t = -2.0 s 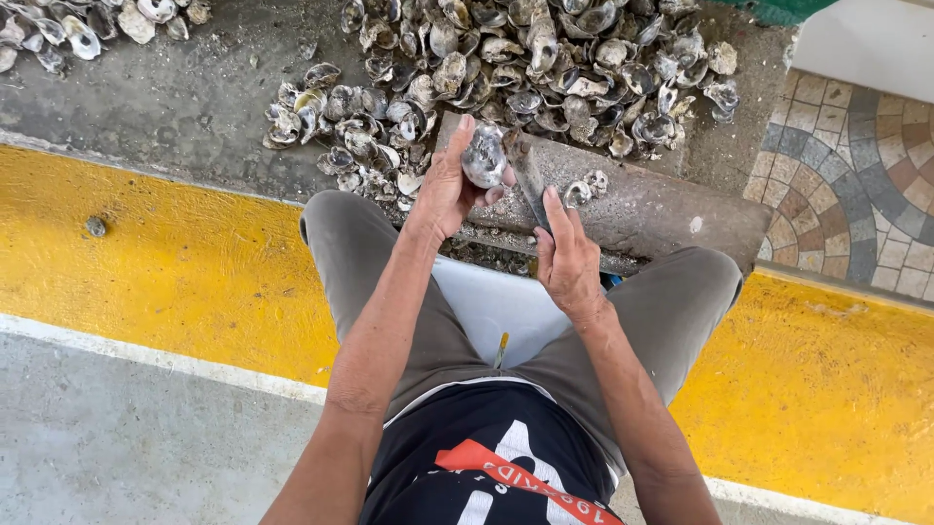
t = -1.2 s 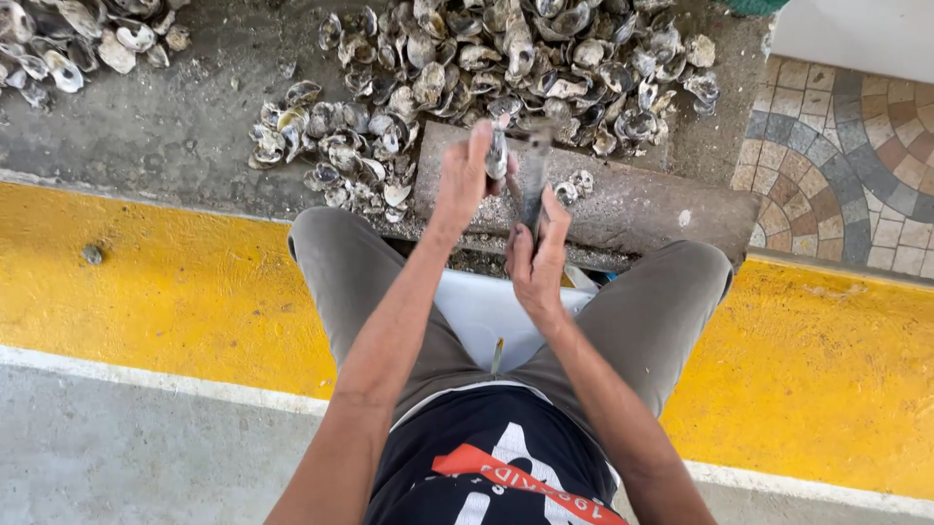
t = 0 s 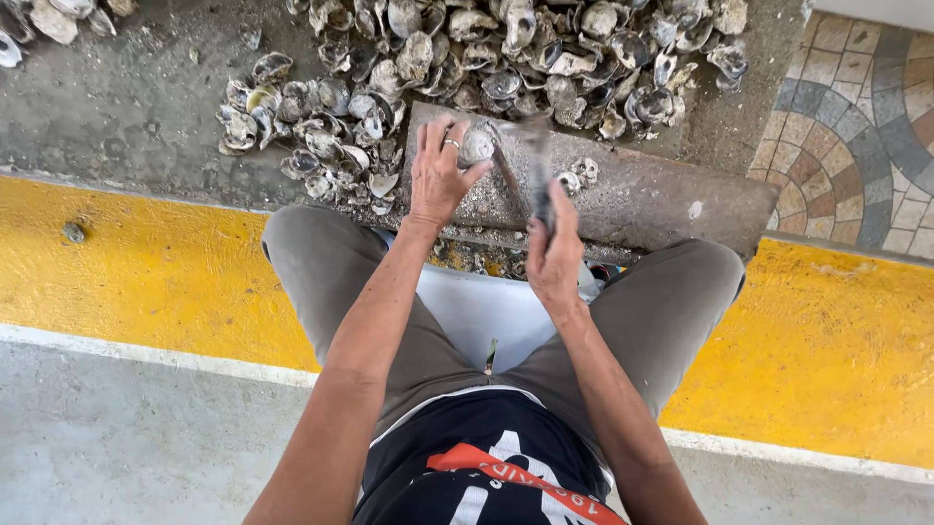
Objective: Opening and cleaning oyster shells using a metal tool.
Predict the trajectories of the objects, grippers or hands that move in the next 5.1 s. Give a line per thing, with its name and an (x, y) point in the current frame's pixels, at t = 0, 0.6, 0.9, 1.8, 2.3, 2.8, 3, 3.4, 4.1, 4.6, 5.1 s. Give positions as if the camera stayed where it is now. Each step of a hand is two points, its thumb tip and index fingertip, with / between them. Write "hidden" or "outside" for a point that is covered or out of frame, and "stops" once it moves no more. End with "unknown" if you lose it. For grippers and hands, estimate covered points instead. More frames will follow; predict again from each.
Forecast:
flat metal punch tool: (539, 175) (552, 177) (547, 176) (613, 183) (471, 201) (426, 165) (447, 174) (462, 178) (472, 158) (475, 161) (489, 163)
long rusty metal rod: (508, 175) (508, 175) (508, 175) (508, 175) (508, 175) (511, 184) (510, 187) (541, 189) (560, 186) (557, 185) (548, 185)
round grey oyster shell: (474, 146) (350, 92) (257, 6) hidden hidden hidden hidden hidden hidden hidden hidden
small white and dark oyster shell: (568, 182) (568, 182) (568, 182) (505, 130) (491, 172) stops
left hand: (487, 173)/(464, 126) (304, 68)/(338, 76) outside (483, 140)/(483, 142) (478, 200)/(476, 212) (446, 178)/(441, 176) (463, 191)/(439, 163) (473, 188)/(470, 184) (466, 158)/(470, 170) (472, 166)/(472, 175) (487, 168)/(477, 170)
right hand: (536, 224)/(552, 188) (552, 211)/(562, 187) (548, 213)/(558, 188) (600, 218)/(618, 196) (493, 239)/(504, 205) (529, 239)/(540, 212) (528, 243)/(540, 219) (544, 242)/(539, 241) (560, 237)/(547, 242) (558, 238)/(547, 242) (551, 243)/(546, 243)

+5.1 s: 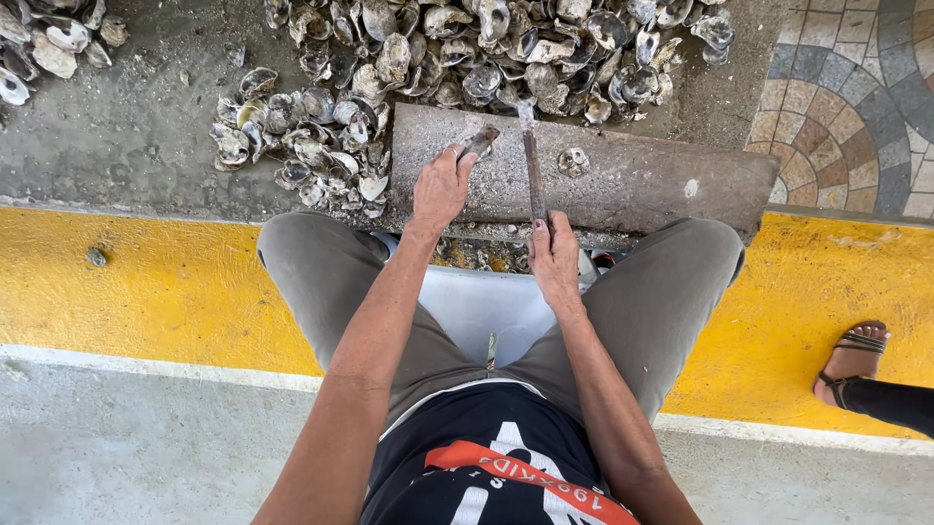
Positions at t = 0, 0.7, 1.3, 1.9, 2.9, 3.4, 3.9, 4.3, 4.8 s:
flat metal punch tool: (473, 147) (484, 147) (487, 144) (486, 151) (449, 188) (445, 157) (501, 196) stops
long rusty metal rod: (533, 165) (538, 124) (518, 154) (553, 119) (492, 175) (523, 175) (527, 176) (542, 184) (552, 180)
small white and dark oyster shell: (480, 149) hidden hidden hidden (451, 162) (462, 187) (462, 187) (467, 183) (433, 175)
left hand: (470, 153)/(462, 156) (483, 155)/(469, 147) (480, 159)/(468, 150) (483, 155)/(471, 147) (439, 158)/(463, 173) (451, 164)/(446, 165) (507, 195)/(500, 187) (480, 170)/(476, 164) (450, 151)/(454, 148)
right hand: (539, 224)/(534, 225) (542, 214)/(557, 177) (534, 220)/(538, 179) (549, 203)/(559, 167) (513, 243)/(515, 205) (536, 235)/(547, 196) (499, 243)/(524, 231) (505, 243)/(520, 233) (508, 243)/(524, 235)

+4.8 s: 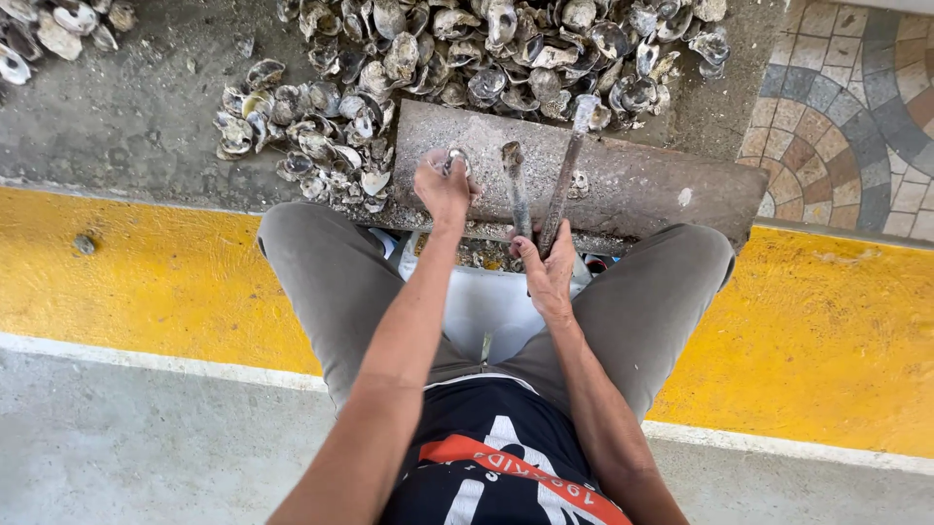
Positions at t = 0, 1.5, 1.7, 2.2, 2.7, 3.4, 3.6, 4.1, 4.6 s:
flat metal punch tool: (518, 197) (551, 180) (553, 174) (555, 176) (550, 175) (536, 185) (514, 183) (466, 157) (471, 160)
long rusty metal rod: (565, 178) (589, 183) (591, 179) (589, 181) (587, 178) (576, 180) (553, 174) (543, 173) (522, 174)
dark-lined oyster shell: (547, 90) (547, 90) (547, 90) (564, 54) (481, 175) stops
left hand: (465, 146)/(468, 144) (484, 93)/(480, 94) (536, 101)/(534, 95) (554, 75)/(560, 62) (476, 174)/(485, 169) (494, 163)/(487, 157) (526, 201)/(511, 202) (453, 167)/(467, 175) (457, 173)/(454, 173)
right hand: (519, 237)/(534, 230) (544, 216)/(557, 216) (545, 209)/(558, 210) (545, 208)/(556, 208) (542, 211)/(554, 211) (533, 222)/(547, 223) (517, 231)/(534, 221) (545, 225)/(530, 236) (527, 229)/(530, 227)

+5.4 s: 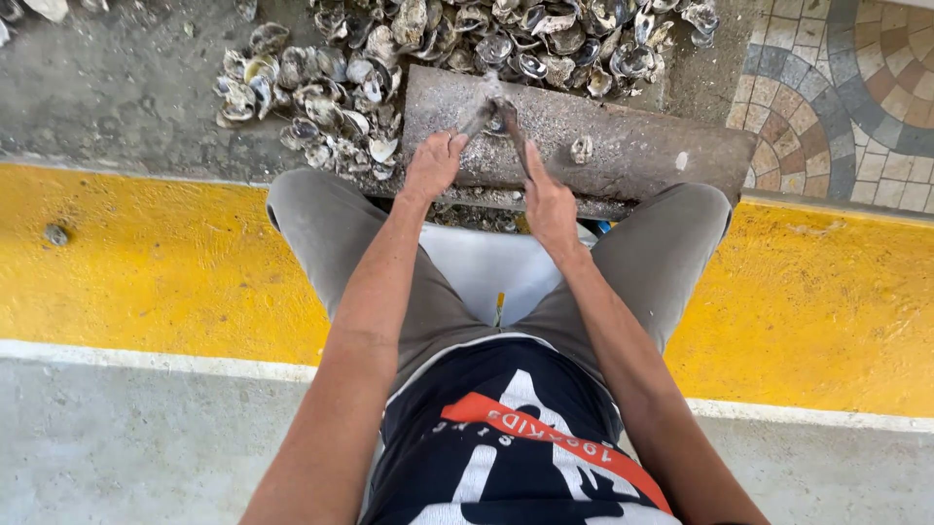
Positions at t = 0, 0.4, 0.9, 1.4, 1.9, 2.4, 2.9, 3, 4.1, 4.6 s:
flat metal punch tool: (474, 125) (472, 130) (463, 130) (459, 156) (466, 123) (456, 132) (461, 139) (462, 124) (450, 156) (450, 131)
long rusty metal rod: (515, 134) (504, 144) (530, 152) (525, 136) (542, 155) (515, 141) (496, 146) (490, 105) (501, 154) (495, 166)
left hand: (460, 136)/(461, 151) (463, 135)/(455, 137) (452, 128)/(466, 152) (448, 142)/(468, 160) (459, 135)/(458, 158) (446, 135)/(458, 157) (451, 147)/(452, 165) (451, 137)/(455, 160) (435, 146)/(462, 167) (447, 142)/(453, 147)
right hand: (526, 186)/(529, 143) (531, 185)/(524, 144) (532, 206)/(537, 173) (532, 203)/(541, 162) (546, 210)/(553, 175) (534, 196)/(538, 155) (514, 180)/(508, 137) (515, 176)/(514, 128) (516, 203)/(517, 158) (515, 210)/(513, 171)

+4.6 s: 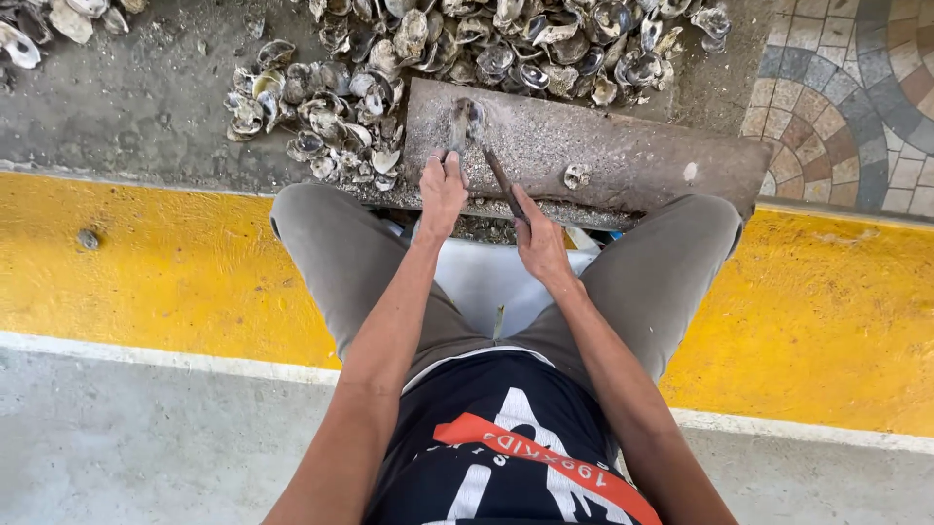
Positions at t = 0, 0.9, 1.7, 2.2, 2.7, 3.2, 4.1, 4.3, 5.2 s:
flat metal punch tool: (457, 143) (518, 166) (519, 154) (521, 149) (525, 147) (527, 145) (459, 137) (464, 138) (474, 140)
long rusty metal rod: (501, 178) (559, 164) (557, 151) (560, 148) (561, 144) (567, 147) (533, 159) (528, 151) (526, 92)
dark-lined oyster shell: (467, 118) (464, 81) outside hidden hidden hidden hidden hidden hidden
white oyster shell: hidden hidden hidden outside outside (476, 111) (479, 143) stops
left hand: (454, 154)/(460, 158) (460, 109)/(438, 107) (347, 54)/(338, 65) outside (498, 15)/outside (470, 140)/(465, 132) (443, 170)/(434, 153) (445, 172)/(438, 152) (447, 172)/(444, 145)
right hand: (520, 221)/(519, 183) (526, 205)/(543, 204) (529, 195)/(543, 193) (529, 191)/(544, 187) (530, 187)/(546, 186) (534, 193)/(545, 190) (539, 204)/(527, 206) (535, 202)/(529, 189) (543, 171)/(549, 130)

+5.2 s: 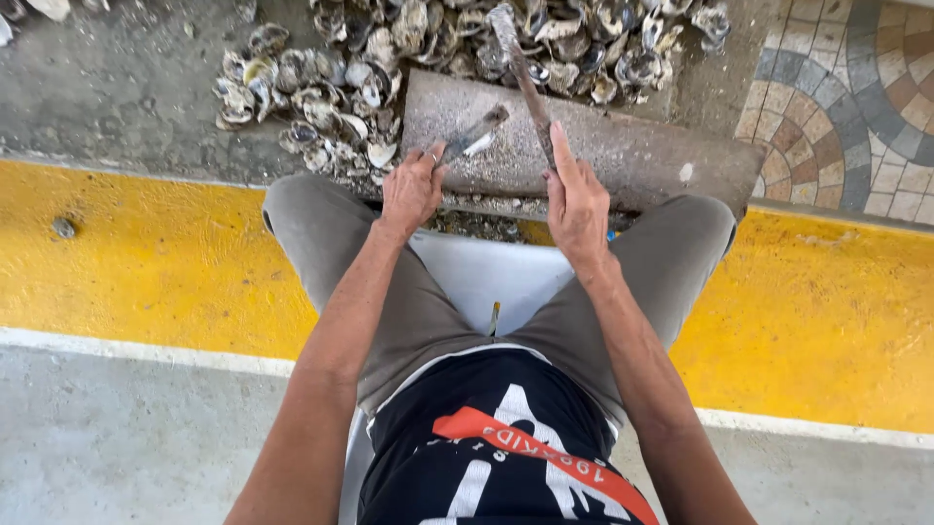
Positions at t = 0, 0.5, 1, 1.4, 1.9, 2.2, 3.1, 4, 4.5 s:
flat metal punch tool: (471, 137) (469, 140) (496, 154) (504, 173) (516, 168) (518, 180) (511, 154) (527, 139) (503, 170)
long rusty metal rod: (528, 90) (510, 122) (517, 127) (528, 116) (543, 111) (533, 135) (528, 114) (548, 109) (533, 123)
white oyster shell: (479, 143) (479, 143) (479, 143) (471, 126) (458, 120) (449, 138) hidden hidden hidden
pale grey oyster shell: hidden hidden hidden hidden hidden hidden hidden (491, 60) (488, 107)
left hand: (443, 169)/(441, 142) (441, 173)/(440, 146) (491, 213)/(470, 175) (487, 135)/(457, 117) (461, 123)/(451, 107) (445, 139)/(441, 126) outside (488, 134)/(486, 97) (501, 178)/(488, 161)
right hand: (542, 171)/(552, 131) (539, 177)/(549, 140) (495, 183)/(510, 173) (507, 186)/(520, 169) (518, 179)/(528, 164) (518, 183)/(536, 167) (510, 166)/(533, 159) (519, 159)/(531, 157) (499, 180)/(524, 166)

